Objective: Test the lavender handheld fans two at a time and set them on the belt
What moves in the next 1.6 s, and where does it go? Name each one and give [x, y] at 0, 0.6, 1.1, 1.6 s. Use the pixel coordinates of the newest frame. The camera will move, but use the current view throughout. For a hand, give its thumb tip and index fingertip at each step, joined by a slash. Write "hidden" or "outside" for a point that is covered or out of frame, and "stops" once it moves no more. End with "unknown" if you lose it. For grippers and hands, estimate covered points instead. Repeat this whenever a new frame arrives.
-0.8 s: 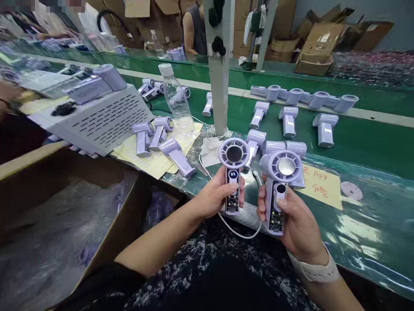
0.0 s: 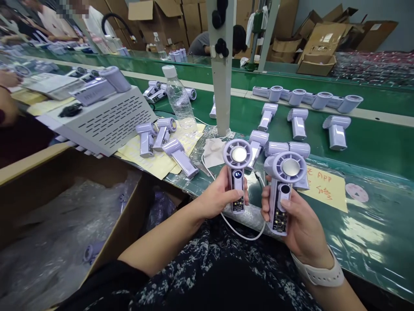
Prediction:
lavender handheld fan: [237, 173] [240, 174] [250, 181] [245, 181]
left hand: [249, 193]/[241, 175] [253, 195]/[241, 178] [240, 176]/[243, 174] [243, 176]/[250, 178]
right hand: [279, 196]/[269, 180] [280, 192]/[268, 190] [296, 188]/[281, 189] [297, 183]/[279, 188]

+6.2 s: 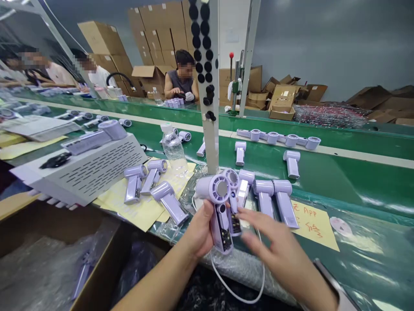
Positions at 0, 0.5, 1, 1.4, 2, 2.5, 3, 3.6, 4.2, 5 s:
lavender handheld fan: [219, 210] [198, 200] [207, 200] [205, 205] [201, 219] [222, 190] [184, 209] [177, 211] [205, 231] hidden
lavender handheld fan: [232, 199] [214, 189] [224, 189] [221, 190] [223, 199] [234, 188] [203, 202] [203, 197] [234, 219] hidden
lavender handheld fan: [285, 201] [285, 201] [285, 201] [285, 201] [285, 201] [282, 195] [246, 198] stops
lavender handheld fan: [265, 198] [265, 198] [265, 198] [265, 198] [265, 198] [265, 198] [227, 194] [229, 191] stops
lavender handheld fan: [245, 187] [245, 187] [245, 187] [245, 187] [245, 187] [245, 187] [220, 178] hidden hidden [215, 182]
lavender handheld fan: [292, 162] [292, 162] [292, 162] [292, 162] [292, 162] [292, 162] [292, 162] [292, 162] [292, 162] [325, 165]
white charging cable: [245, 301] [233, 309] outside [232, 308] outside [270, 281] [233, 283] outside outside hidden
left hand: [212, 199]/[229, 205] [174, 194]/[211, 201] [185, 197]/[219, 201] [183, 209]/[220, 207] [179, 229]/[221, 221] [216, 186]/[231, 194] [162, 200]/[198, 210] [151, 211]/[196, 214] [175, 222]/[220, 236] unknown
right hand: [233, 229]/[230, 212] [225, 251]/[230, 273] [232, 235]/[230, 256] [229, 239]/[229, 262] [240, 235]/[237, 261] [276, 199]/[277, 206] [238, 210]/[240, 219] [223, 241]/[228, 270] [240, 228]/[246, 190] [310, 172]/[304, 177]

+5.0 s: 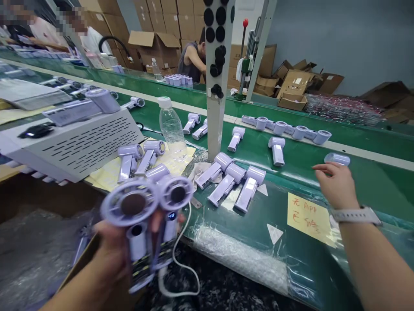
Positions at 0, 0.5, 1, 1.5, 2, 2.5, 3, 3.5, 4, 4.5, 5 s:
lavender handheld fan: hidden hidden [142, 226] [207, 265] [224, 254] [197, 229] [178, 223] [214, 215] [235, 210] [232, 215] [229, 216]
lavender handheld fan: hidden hidden [173, 216] [243, 266] [251, 253] [223, 206] [206, 202] [286, 228] [295, 222] [278, 221] [280, 224]
lavender handheld fan: [337, 162] [316, 177] [296, 193] [304, 205] stops
lavender handheld fan: [278, 150] [278, 150] [275, 197] [282, 200] stops
white charging cable: hidden hidden outside [154, 271] [166, 263] outside outside [249, 300] stops

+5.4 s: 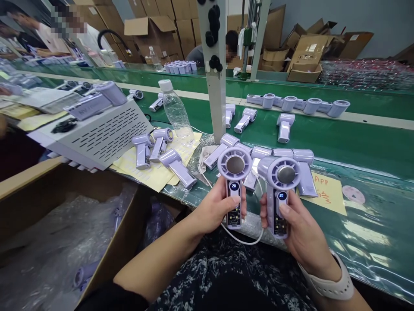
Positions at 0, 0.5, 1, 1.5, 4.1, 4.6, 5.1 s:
lavender handheld fan: [234, 185] [236, 190] [244, 196] [248, 199] [317, 204] outside outside
lavender handheld fan: [282, 194] [285, 196] [281, 204] [294, 202] [311, 212] hidden hidden
lavender handheld fan: [245, 119] [245, 119] [245, 119] [245, 119] [245, 119] [245, 119] [290, 95]
lavender handheld fan: [285, 126] [285, 126] [285, 126] [285, 126] [285, 126] [285, 126] [307, 92]
left hand: [243, 201]/[241, 190] [244, 202]/[241, 190] [235, 183]/[237, 188] [260, 204]/[254, 187] [313, 219]/[285, 158] unknown
right hand: [278, 202]/[267, 194] [279, 201]/[270, 189] [292, 197]/[271, 197] [301, 192]/[284, 197] [297, 247]/[287, 160] outside [283, 117]/[284, 119]

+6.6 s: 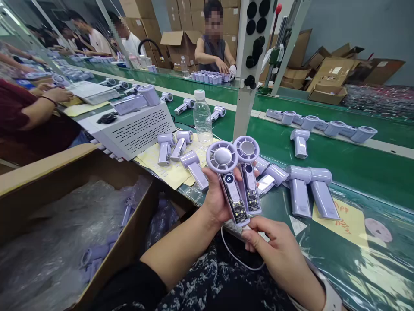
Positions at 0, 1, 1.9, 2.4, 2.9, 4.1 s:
lavender handheld fan: [228, 180] [228, 191] [222, 182] [205, 178] [189, 203] [228, 177]
lavender handheld fan: [249, 171] [248, 172] [234, 170] [218, 166] [199, 189] [255, 197]
lavender handheld fan: [299, 143] [299, 143] [299, 143] [299, 143] [329, 158] [328, 210]
white charging cable: [246, 267] [245, 272] [240, 267] [240, 263] [224, 270] [222, 246]
left hand: [204, 165]/[238, 182] [197, 186]/[241, 194] [197, 174]/[236, 187] [184, 168]/[219, 184] [157, 191]/[200, 203] [225, 169]/[216, 160]
right hand: [241, 230]/[248, 250] [255, 213]/[252, 235] [239, 225]/[241, 249] [295, 163]/[294, 170] [325, 159]/[330, 174] [269, 213]/[262, 209]

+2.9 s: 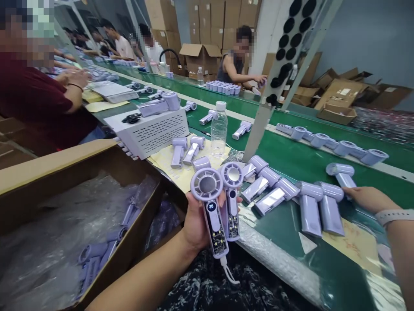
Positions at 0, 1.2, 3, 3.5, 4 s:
lavender handheld fan: [212, 207] [238, 185] [234, 181] stops
lavender handheld fan: [232, 195] [283, 208] hidden hidden [287, 214]
lavender handheld fan: [343, 177] [350, 232] stops
white charging cable: [233, 281] [227, 255] [205, 259] stops
left hand: [186, 192]/[220, 209] [238, 177]/[229, 167] [167, 179]/[179, 179] unknown
right hand: [338, 178]/[343, 194] [283, 227]/[273, 221] unknown

